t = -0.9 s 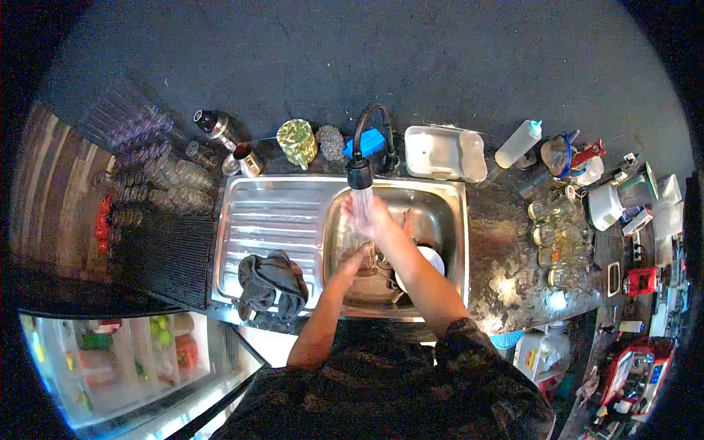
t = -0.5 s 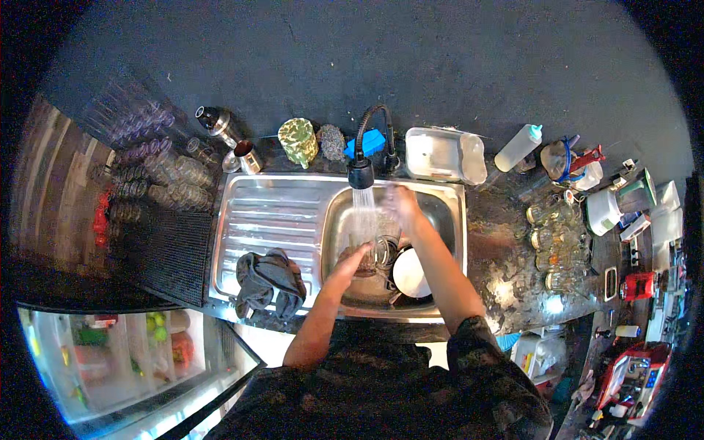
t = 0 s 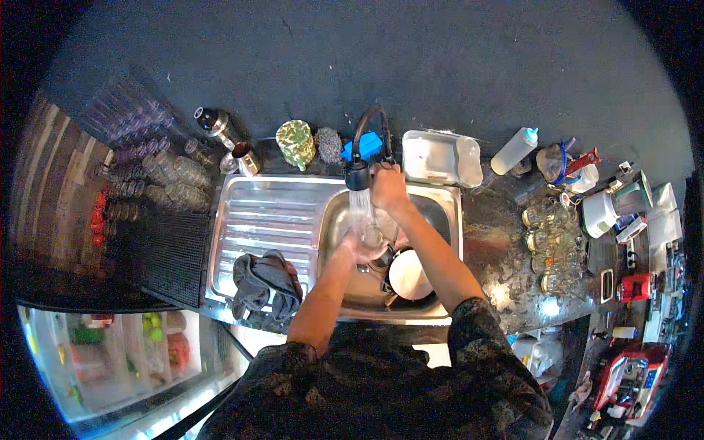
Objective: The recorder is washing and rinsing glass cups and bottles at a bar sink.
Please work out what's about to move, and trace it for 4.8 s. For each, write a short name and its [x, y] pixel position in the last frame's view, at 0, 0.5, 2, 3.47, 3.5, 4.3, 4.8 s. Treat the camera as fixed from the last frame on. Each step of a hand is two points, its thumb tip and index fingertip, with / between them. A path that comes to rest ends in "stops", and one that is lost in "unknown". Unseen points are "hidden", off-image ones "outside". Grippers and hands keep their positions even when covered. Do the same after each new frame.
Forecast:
clear glass mug: [371, 238] [363, 234] [396, 273] [112, 265] [112, 263] [114, 251] [100, 253]
left hand: [367, 223]/[379, 229] [352, 226]/[368, 227] [402, 273]/[387, 254] [130, 258]/[121, 269] [129, 256]/[120, 267] [131, 246]/[115, 259] [166, 245]/[166, 244]
right hand: [376, 178]/[375, 175] [366, 179]/[367, 176] [421, 233]/[406, 233] [193, 273]/[193, 244] stops

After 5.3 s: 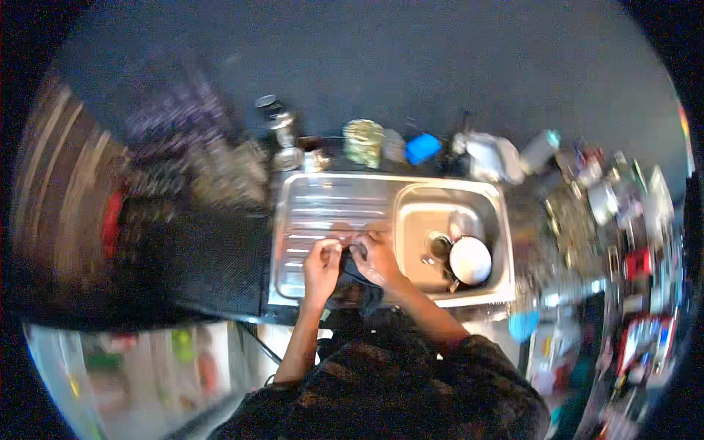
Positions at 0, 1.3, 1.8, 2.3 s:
clear glass mug: hidden [594, 262] [588, 282] [533, 277]
left hand: [340, 246]/[337, 243] [478, 276]/[472, 268] [470, 271]/[464, 265] [459, 266]/[456, 266]
right hand: [360, 253]/[359, 245] [574, 257]/[586, 263] [557, 278]/[570, 279] [511, 264]/[493, 268]

